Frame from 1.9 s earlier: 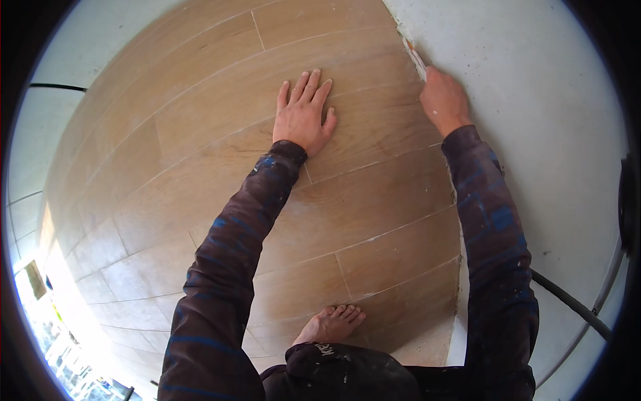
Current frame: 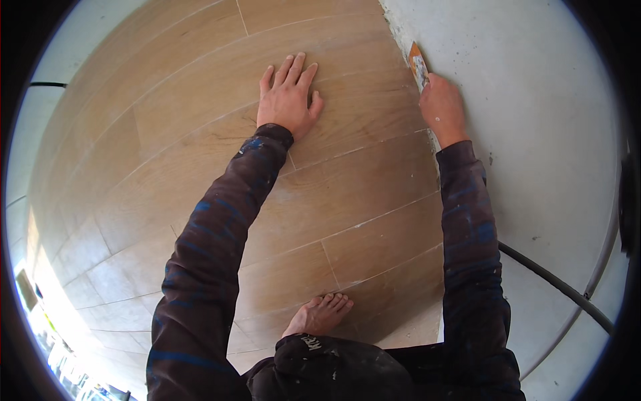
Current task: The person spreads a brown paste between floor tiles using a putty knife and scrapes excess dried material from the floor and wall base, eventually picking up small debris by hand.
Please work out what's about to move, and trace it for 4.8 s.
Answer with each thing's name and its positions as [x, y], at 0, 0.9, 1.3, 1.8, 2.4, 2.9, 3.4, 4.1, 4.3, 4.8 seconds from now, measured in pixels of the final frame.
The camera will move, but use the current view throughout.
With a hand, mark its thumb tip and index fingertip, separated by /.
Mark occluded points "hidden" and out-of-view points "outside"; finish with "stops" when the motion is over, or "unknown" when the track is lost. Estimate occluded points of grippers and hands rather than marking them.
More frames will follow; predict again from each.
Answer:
orange-stained putty knife: [420, 70] [410, 45] [401, 32] [407, 30] [417, 50] [411, 236] [426, 238] stops
pile of gray plaster crumbs: hidden hidden hidden hidden hidden hidden [394, 59] [394, 73] [398, 71] [393, 66]
left hand: [314, 91]/[313, 64] [314, 91]/[312, 63] [314, 92]/[313, 64] [313, 92]/[312, 65] [318, 90]/[317, 62] [385, 38]/[387, 25] [384, 42]/[388, 29] [380, 40]/[388, 30] [388, 57]/[397, 50] [383, 48]/[396, 43]
right hand: [425, 85]/[427, 85] [421, 62]/[420, 61] [415, 41]/[415, 38] [419, 44]/[420, 46] [427, 61]/[427, 60] [412, 255]/[402, 253] [426, 258]/[416, 256] [426, 259]/[418, 252] [426, 255]/[418, 248] [426, 254]/[419, 246]

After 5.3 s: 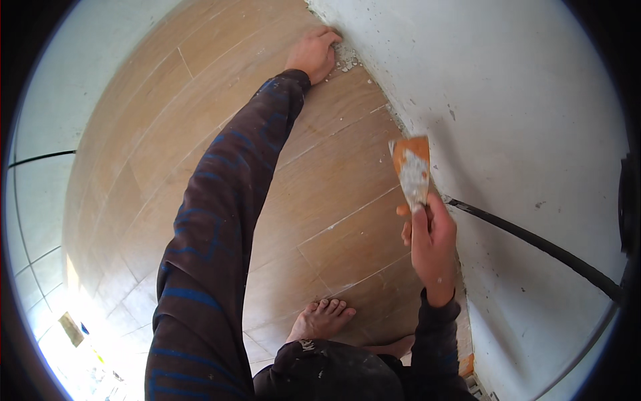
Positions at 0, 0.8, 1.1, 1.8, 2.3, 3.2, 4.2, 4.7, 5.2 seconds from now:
orange-stained putty knife: [414, 180] [352, 24] [351, 20] [354, 25] [359, 36] [365, 33] [430, 158] [441, 163] [452, 163]
left hand: [327, 44]/[338, 34] [275, 102]/[278, 86] [274, 102]/[278, 88] [278, 101]/[279, 88] [280, 100]/[281, 88] [280, 100]/[280, 89] [337, 42]/[347, 36] [334, 37]/[338, 29] [336, 37]/[342, 32]
right hand: [417, 207]/[410, 203] [366, 40]/[370, 39] [366, 36]/[371, 35] [370, 39]/[375, 38] [374, 44]/[378, 46] [380, 44]/[383, 44] [439, 185]/[428, 183] [449, 189]/[438, 188] [458, 192]/[447, 183]

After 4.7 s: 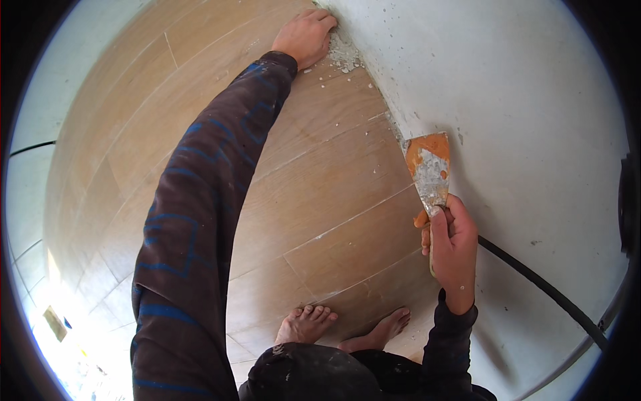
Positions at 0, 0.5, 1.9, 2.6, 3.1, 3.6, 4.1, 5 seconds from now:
orange-stained putty knife: [432, 180] [442, 182] [438, 184] [438, 187] [438, 188] [408, 135] [405, 139] [413, 147]
pile of gray plaster crumbs: [343, 55] [345, 56] [346, 58] [348, 59] [351, 61] [358, 60] [355, 60] [363, 72]
left hand: [326, 33]/[331, 24] [328, 34]/[335, 28] [332, 39]/[339, 38] [334, 36]/[336, 38] [334, 38]/[334, 38] [339, 40]/[342, 39] [336, 37]/[337, 34] [350, 65]/[358, 60]
right hand: [437, 209]/[426, 206] [446, 212]/[435, 202] [443, 214]/[433, 203] [441, 218]/[431, 206] [442, 220]/[432, 207] [414, 164]/[418, 156] [415, 167]/[418, 159] [417, 178]/[418, 158]

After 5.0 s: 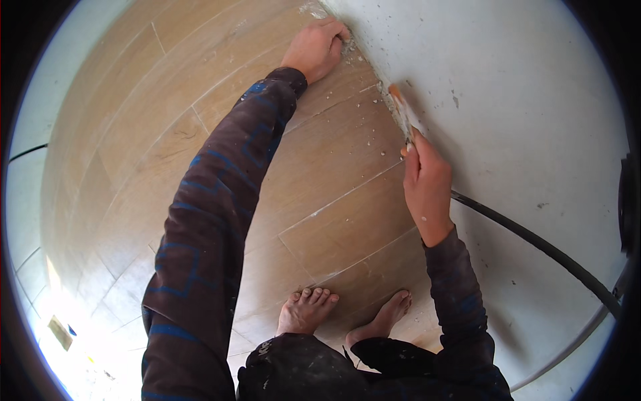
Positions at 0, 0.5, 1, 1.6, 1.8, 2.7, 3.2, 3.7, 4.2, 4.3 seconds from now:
orange-stained putty knife: [404, 117] [414, 127] [439, 144] [455, 175] [457, 182] [461, 202] [462, 204] [459, 204] [464, 208] [465, 208]
pile of gray plaster crumbs: [348, 46] [369, 92] [367, 91] [380, 112] [384, 119] [405, 147] [410, 153] [409, 186] hidden hidden
left hand: [334, 41]/[343, 35] [353, 88]/[362, 72] [358, 98]/[357, 63] [391, 133]/[387, 99] [387, 130]/[368, 92] [397, 173]/[402, 145] [398, 179]/[408, 159] [401, 169]/[407, 150] [402, 193]/[412, 174] [403, 191]/[412, 171]
right hand: [409, 149]/[410, 128] [419, 159]/[417, 148] [438, 175]/[432, 171] [451, 209]/[447, 192] [450, 217]/[446, 201] [453, 235]/[451, 218] [454, 236]/[453, 221] stops

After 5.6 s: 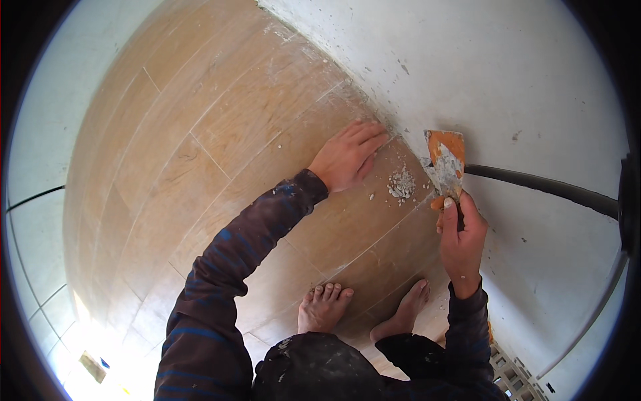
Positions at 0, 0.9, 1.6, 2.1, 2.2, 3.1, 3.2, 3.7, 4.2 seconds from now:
orange-stained putty knife: [447, 171] [346, 66] [319, 30] [309, 26] [310, 25] [328, 42] [325, 32] [331, 39] [331, 41]
left hand: [369, 152]/[380, 130] [352, 131]/[357, 105] [312, 120]/[289, 93] [315, 119]/[290, 92] [317, 119]/[293, 91] [314, 119]/[290, 93] [316, 118]/[292, 91] [313, 65]/[294, 40] [315, 76]/[297, 50]
right hand: [449, 205]/[444, 188] [366, 97]/[367, 93] [339, 46]/[344, 45] [332, 42]/[338, 43] [328, 37]/[334, 38] [345, 50]/[350, 51] [343, 49]/[348, 50] [350, 60]/[355, 60] [353, 58]/[357, 60]

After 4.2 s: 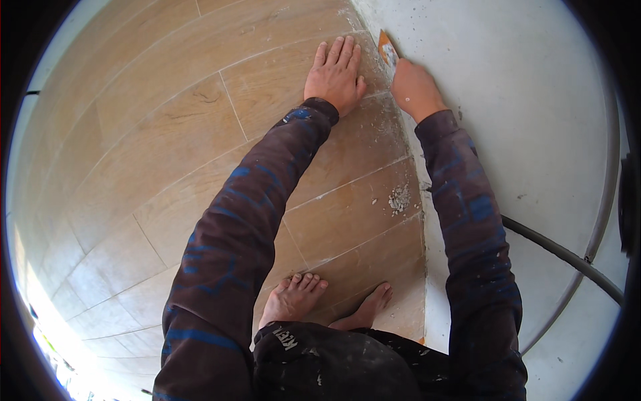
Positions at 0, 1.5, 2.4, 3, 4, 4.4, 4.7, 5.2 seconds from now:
orange-stained putty knife: [390, 54] [446, 197] [432, 241] [402, 172] [383, 153] [373, 160] [376, 178] [378, 103]
left hand: [361, 77]/[356, 45] [381, 174]/[393, 141] [394, 173]/[399, 138] [332, 158]/[338, 125] [151, 187]/[146, 154] [191, 174]/[183, 138] [332, 165]/[349, 131] [173, 143]/[174, 116]
right hand: [401, 78]/[401, 80] [447, 217]/[442, 229] [439, 267]/[439, 264] [386, 189]/[393, 185] [350, 164]/[379, 156] [341, 171]/[373, 164] [349, 195]/[371, 171] [352, 104]/[354, 103]

